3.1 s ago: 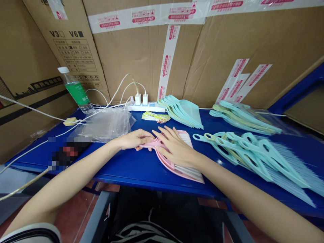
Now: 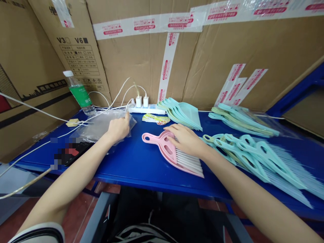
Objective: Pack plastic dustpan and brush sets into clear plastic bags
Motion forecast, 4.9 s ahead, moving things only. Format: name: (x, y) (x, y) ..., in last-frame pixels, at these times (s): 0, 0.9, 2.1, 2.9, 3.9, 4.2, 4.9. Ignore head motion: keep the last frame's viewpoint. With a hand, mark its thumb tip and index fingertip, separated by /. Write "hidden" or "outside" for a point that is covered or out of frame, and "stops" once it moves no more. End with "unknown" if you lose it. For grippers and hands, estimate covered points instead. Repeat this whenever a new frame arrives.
yellow-green paper label: hidden hidden (155, 119) (179, 138) (184, 155) (184, 153) (182, 152)
right hand: (168, 136)/(162, 130) (182, 131)/(175, 133) (165, 120)/(164, 126) (181, 152)/(185, 160) (180, 165)/(171, 136) (178, 161)/(171, 133) (176, 142)/(173, 127)

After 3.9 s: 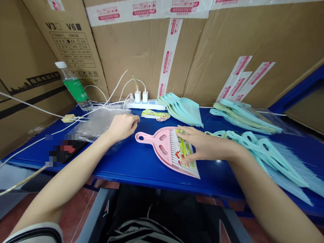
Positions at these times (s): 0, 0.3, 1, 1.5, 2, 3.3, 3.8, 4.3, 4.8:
pink dustpan and brush set: (170, 149) (170, 149) (170, 149) (164, 136) (165, 132) (168, 131) (173, 127) (165, 134) (165, 133)
yellow-green paper label: (184, 152) (184, 151) (182, 149) (173, 135) (178, 130) (180, 129) (187, 124) (178, 132) (179, 131)
clear plastic bag: hidden hidden hidden hidden hidden (113, 133) (120, 132) (122, 137) (128, 138)
left hand: (133, 123)/(137, 124) (145, 127)/(148, 130) (152, 147)/(155, 136) (146, 134)/(146, 130) (147, 131)/(147, 128) (131, 123)/(132, 123) (131, 117)/(130, 118) (130, 128)/(131, 120) (133, 124)/(136, 123)
right hand: (180, 162)/(171, 133) (178, 159)/(171, 130) (176, 139)/(173, 124) (175, 120)/(174, 109) (172, 130)/(169, 116) (176, 128)/(172, 116) (181, 124)/(177, 110) (173, 131)/(169, 120) (173, 130)/(170, 119)

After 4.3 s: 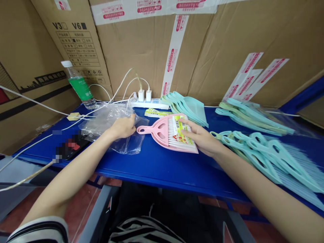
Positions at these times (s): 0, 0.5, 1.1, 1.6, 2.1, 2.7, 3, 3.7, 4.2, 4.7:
pink dustpan and brush set: (169, 133) (169, 132) (167, 132) (168, 132) (169, 132) (167, 132) (166, 132) (164, 133) (162, 134) (155, 133)
yellow-green paper label: (182, 131) (183, 130) (180, 131) (181, 130) (183, 129) (181, 131) (181, 131) (177, 133) (174, 133) (167, 132)
clear plastic bag: (126, 136) (131, 136) (134, 137) (138, 134) (138, 132) (145, 133) (145, 133) (146, 132) (145, 132) (149, 133)
left hand: (133, 127)/(134, 118) (136, 123)/(140, 121) (141, 122)/(145, 117) (146, 120)/(150, 113) (130, 116)/(127, 120) (132, 121)/(137, 118) (133, 125)/(130, 128) (134, 124)/(134, 130) (133, 125)/(131, 129) (130, 122)/(126, 125)

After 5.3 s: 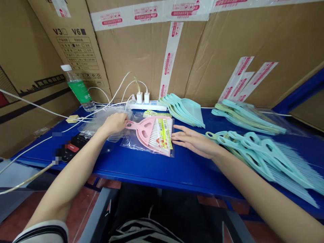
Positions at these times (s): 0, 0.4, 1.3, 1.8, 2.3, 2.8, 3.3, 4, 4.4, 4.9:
pink dustpan and brush set: (152, 134) (148, 134) (150, 134) (151, 134) (150, 134) (148, 135) (150, 139) (152, 142) (153, 142) (156, 141)
yellow-green paper label: (164, 134) (161, 135) (161, 134) (161, 134) (160, 134) (155, 135) (157, 139) (157, 144) stops
clear plastic bag: (149, 135) (149, 136) (151, 136) (151, 136) (152, 137) (152, 139) (155, 143) (156, 148) (157, 149) (160, 149)
left hand: (125, 121)/(126, 124) (123, 122)/(126, 123) (124, 123)/(127, 124) (124, 123)/(127, 124) (124, 123)/(127, 125) (122, 121)/(127, 123) (125, 120)/(129, 119) (137, 124)/(141, 125) (138, 125)/(144, 124) (138, 127)/(147, 123)
right hand: (171, 136)/(168, 124) (172, 139)/(165, 130) (163, 143)/(159, 138) (164, 141)/(156, 136) (170, 140)/(164, 132) (173, 141)/(169, 138) (179, 133)/(172, 132) (185, 140)/(174, 129) (181, 138)/(176, 138) (182, 145)/(169, 131)

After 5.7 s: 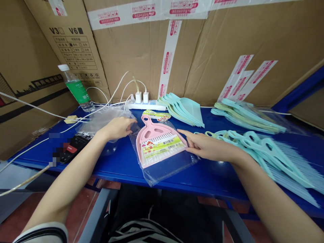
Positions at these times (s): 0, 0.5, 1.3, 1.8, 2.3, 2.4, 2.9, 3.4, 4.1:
pink dustpan and brush set: (158, 142) (163, 144) (166, 145) (166, 144) (164, 143) (164, 141) (163, 140) (163, 137) (163, 134)
yellow-green paper label: (161, 145) (166, 148) (169, 149) (168, 148) (166, 147) (166, 145) (166, 143) (165, 141) (165, 138)
clear plastic bag: (163, 151) (167, 152) (170, 154) (170, 153) (168, 152) (167, 150) (167, 149) (166, 144) (165, 140)
left hand: (130, 131)/(136, 124) (124, 134)/(131, 132) (113, 139)/(123, 141) (151, 140)/(149, 131) (150, 132)/(152, 126) (150, 129)/(152, 124) (146, 128)/(143, 131) (145, 126)/(147, 123) (147, 127)/(149, 117)
right hand: (185, 147)/(173, 131) (191, 151)/(172, 132) (197, 155)/(174, 134) (192, 155)/(175, 133) (188, 155)/(172, 135) (188, 154)/(172, 134) (189, 153)/(175, 128) stops

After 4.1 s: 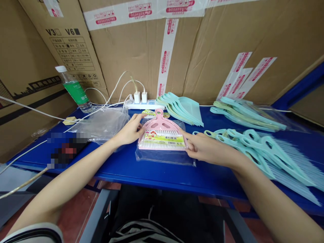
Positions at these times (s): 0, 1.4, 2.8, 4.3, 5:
left hand: (145, 127)/(148, 118) (141, 146)/(145, 137) (159, 116)/(160, 119) (149, 144)/(154, 148) (146, 145)/(154, 150)
right hand: (188, 150)/(173, 135) (183, 146)/(171, 125) (178, 150)/(169, 120) (182, 143)/(179, 148) (178, 146)/(172, 152)

